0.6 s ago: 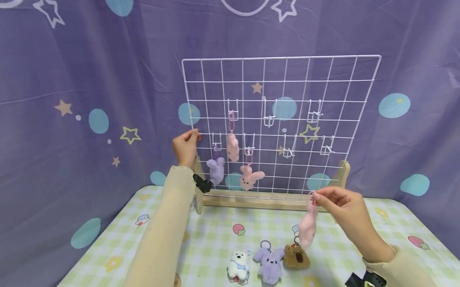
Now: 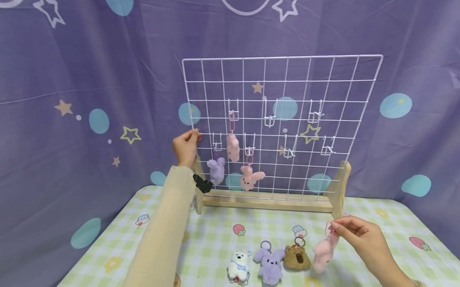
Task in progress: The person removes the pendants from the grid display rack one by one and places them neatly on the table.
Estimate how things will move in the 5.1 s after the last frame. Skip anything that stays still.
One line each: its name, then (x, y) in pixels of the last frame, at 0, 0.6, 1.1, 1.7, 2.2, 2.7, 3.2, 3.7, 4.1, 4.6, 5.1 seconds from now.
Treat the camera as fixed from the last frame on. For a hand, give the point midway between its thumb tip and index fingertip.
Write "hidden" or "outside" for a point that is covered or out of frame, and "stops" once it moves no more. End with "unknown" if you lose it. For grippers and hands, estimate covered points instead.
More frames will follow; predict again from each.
pink plush bunny keychain: (323, 254) (332, 259) (329, 255) (324, 254) (321, 253) (318, 251) (317, 244) stops
right hand: (327, 224) (338, 232) (333, 225) (324, 225) (317, 224) (313, 224) (290, 214) (269, 195) (257, 176) (247, 157) (245, 157)

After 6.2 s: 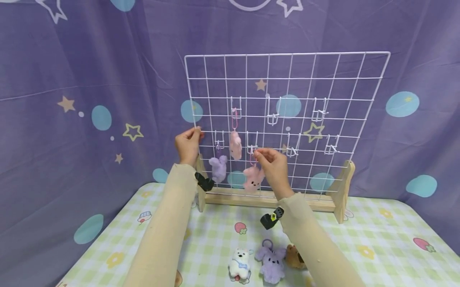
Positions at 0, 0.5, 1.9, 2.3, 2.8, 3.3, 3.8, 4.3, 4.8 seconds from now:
pink plush bunny keychain: (253, 179) (254, 180) (250, 235) (255, 228) (257, 228) (262, 227) (264, 225) stops
right hand: (249, 153) (250, 154) (244, 208) (250, 205) (255, 203) (267, 202) (270, 202) (274, 207) (273, 207)

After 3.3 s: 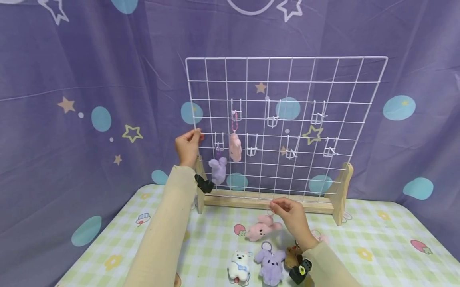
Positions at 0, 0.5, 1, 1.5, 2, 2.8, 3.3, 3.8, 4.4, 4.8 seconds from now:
pink plush bunny keychain: (235, 147) (235, 147) (235, 147) (235, 147) (235, 147) (235, 147) (235, 148) (237, 149) (239, 142) (242, 162)
right hand: (266, 204) (269, 204) (273, 209) (272, 209) (255, 187) (233, 131) (230, 122) (230, 120) (231, 111) (233, 131)

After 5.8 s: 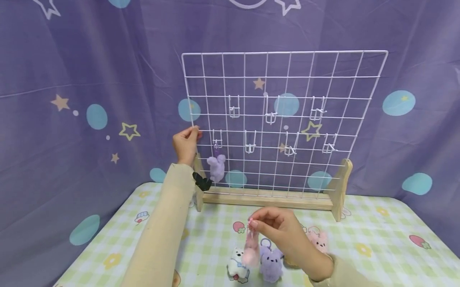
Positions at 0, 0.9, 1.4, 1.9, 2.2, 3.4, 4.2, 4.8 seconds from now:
pink plush bunny keychain: (251, 250) hidden hidden hidden hidden (252, 282) (242, 281) (242, 280)
right hand: (245, 223) outside outside outside outside (239, 264) (232, 258) (230, 196)

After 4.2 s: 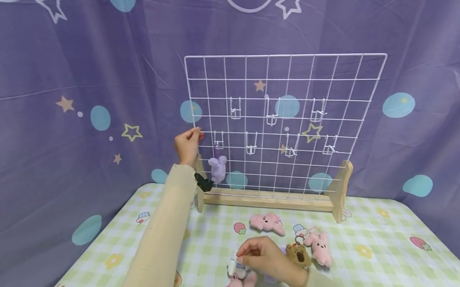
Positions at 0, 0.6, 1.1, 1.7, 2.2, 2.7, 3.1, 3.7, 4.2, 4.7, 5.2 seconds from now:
purple plush bunny keychain: (218, 169) (218, 169) (218, 169) (215, 170) (219, 168) (222, 166) (227, 177) (263, 220) (301, 254) (315, 286) (308, 286)
right hand: (232, 258) (231, 196) (218, 156) (211, 151) (214, 148) (216, 146) (228, 156) (263, 197) (303, 232) (314, 278) (317, 274)

